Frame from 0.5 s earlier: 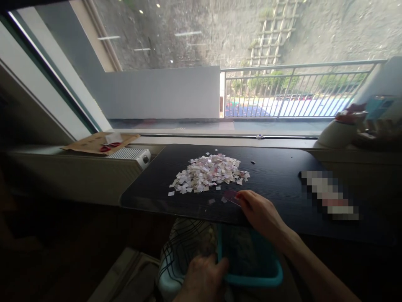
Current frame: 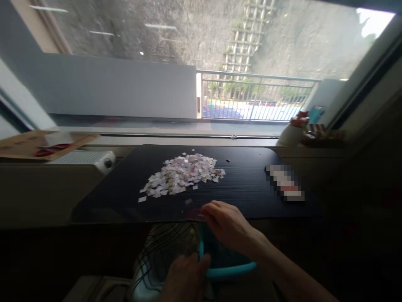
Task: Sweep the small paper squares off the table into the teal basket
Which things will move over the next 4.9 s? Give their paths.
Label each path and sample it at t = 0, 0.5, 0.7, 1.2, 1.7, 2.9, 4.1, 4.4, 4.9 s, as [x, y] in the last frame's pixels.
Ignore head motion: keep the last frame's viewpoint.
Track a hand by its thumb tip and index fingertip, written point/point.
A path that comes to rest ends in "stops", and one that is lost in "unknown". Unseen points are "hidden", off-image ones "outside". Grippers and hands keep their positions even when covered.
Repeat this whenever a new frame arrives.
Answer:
translucent pink protractor: [197, 214] [189, 211] [192, 202] [189, 218] [201, 191] [223, 170] [222, 194] [230, 204] [227, 201]
right hand: [207, 213]/[203, 215] [198, 211]/[194, 213] [203, 204]/[198, 207] [201, 214]/[198, 216] [209, 194]/[205, 194] [231, 172]/[227, 172] [231, 194]/[226, 195] [241, 204]/[235, 206] [240, 202]/[235, 204]

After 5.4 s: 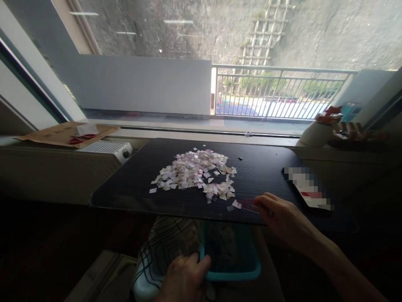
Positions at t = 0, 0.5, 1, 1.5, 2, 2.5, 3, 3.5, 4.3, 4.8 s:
translucent pink protractor: [248, 205] [249, 205] [251, 211] [245, 211] [226, 205] [236, 219] [224, 211] [235, 213] [218, 206] [214, 210]
teal plastic basket: [229, 251] [230, 251] [233, 252] [240, 253] [239, 254] [238, 252] [237, 255] stops
left hand: [194, 283]/[205, 270] [194, 283]/[205, 273] [198, 282]/[207, 273] [206, 285]/[214, 277] [204, 287]/[214, 279] [206, 283]/[212, 275] [209, 283]/[216, 274] [213, 280]/[219, 277] [208, 287]/[215, 278] [207, 285]/[215, 278]
right hand: [261, 208]/[255, 208] [261, 208]/[255, 209] [267, 218]/[259, 218] [259, 217]/[251, 219] [238, 205]/[231, 207] [251, 220]/[243, 225] [231, 218]/[227, 221] [245, 220]/[240, 217] [227, 210]/[221, 211] [226, 215]/[220, 215]

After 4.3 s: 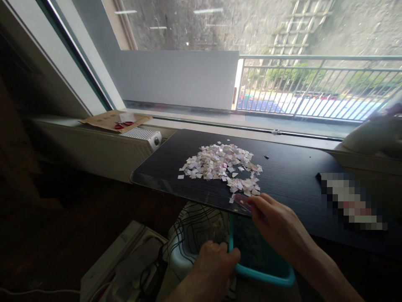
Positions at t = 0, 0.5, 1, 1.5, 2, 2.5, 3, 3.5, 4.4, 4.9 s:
translucent pink protractor: [242, 200] [239, 203] [239, 204] [242, 201] [253, 210] [262, 216] [241, 202] [234, 206] [242, 199] [242, 197]
teal plastic basket: [258, 253] [258, 252] [258, 252] [258, 252] [250, 247] [249, 243] [253, 246] [257, 253] stops
left hand: [226, 273]/[233, 267] [225, 271]/[233, 266] [227, 271]/[233, 266] [225, 272]/[232, 267] [215, 268]/[224, 263] [215, 265]/[224, 260] [217, 267]/[228, 262] [226, 273]/[234, 268] [224, 274]/[232, 267] [221, 275]/[231, 267]
right hand: [252, 206]/[245, 206] [251, 210]/[244, 209] [251, 211]/[243, 210] [255, 205]/[247, 206] [269, 211]/[260, 214] [278, 220]/[267, 220] [257, 204]/[248, 204] [246, 213]/[240, 216] [254, 202]/[247, 202] [253, 201]/[244, 201]

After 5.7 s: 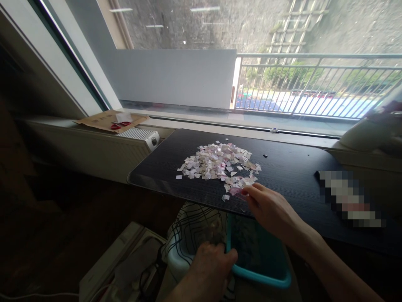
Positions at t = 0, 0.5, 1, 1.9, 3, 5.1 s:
translucent pink protractor: [238, 193] [238, 195] [242, 197] [272, 186] [260, 206] [257, 201]
teal plastic basket: [257, 253] [257, 252] [258, 252] [257, 252] [252, 249] [245, 242]
left hand: [223, 274]/[231, 267] [222, 273]/[231, 267] [222, 272]/[232, 267] [223, 271]/[231, 267] [217, 270]/[227, 264] [213, 261]/[220, 257]
right hand: [250, 196]/[242, 195] [250, 199]/[242, 199] [251, 201]/[246, 205] [280, 187]/[275, 182] [274, 207]/[264, 205] outside

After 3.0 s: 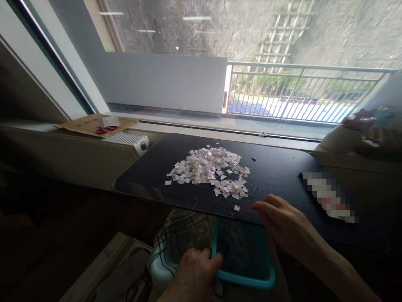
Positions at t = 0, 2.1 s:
teal plastic basket: [242, 253] [236, 246]
left hand: [207, 278]/[217, 271] [204, 269]/[210, 264]
right hand: [261, 209]/[252, 207] outside

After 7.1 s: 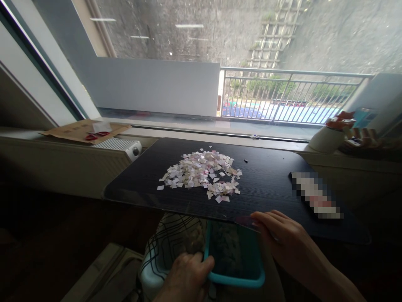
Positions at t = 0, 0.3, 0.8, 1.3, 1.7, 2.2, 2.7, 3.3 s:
translucent pink protractor: [247, 222] [233, 196] [245, 202] [235, 204] [238, 205] [229, 210] [224, 214] [217, 217]
teal plastic basket: [234, 255] [233, 255] [233, 255] [234, 255] [234, 256] [235, 255] [240, 264] [237, 261]
left hand: [198, 286]/[209, 275] [197, 286]/[207, 276] [198, 287]/[208, 276] [199, 287]/[209, 278] [199, 287]/[209, 277] [203, 283]/[213, 275] [209, 290]/[219, 278] [204, 286]/[213, 277]
right hand: [260, 222]/[249, 216] [245, 199]/[236, 195] [256, 202]/[246, 199] [250, 204]/[239, 199] [251, 205]/[241, 200] [240, 211]/[232, 207] [236, 218]/[227, 213] [230, 217]/[220, 212]

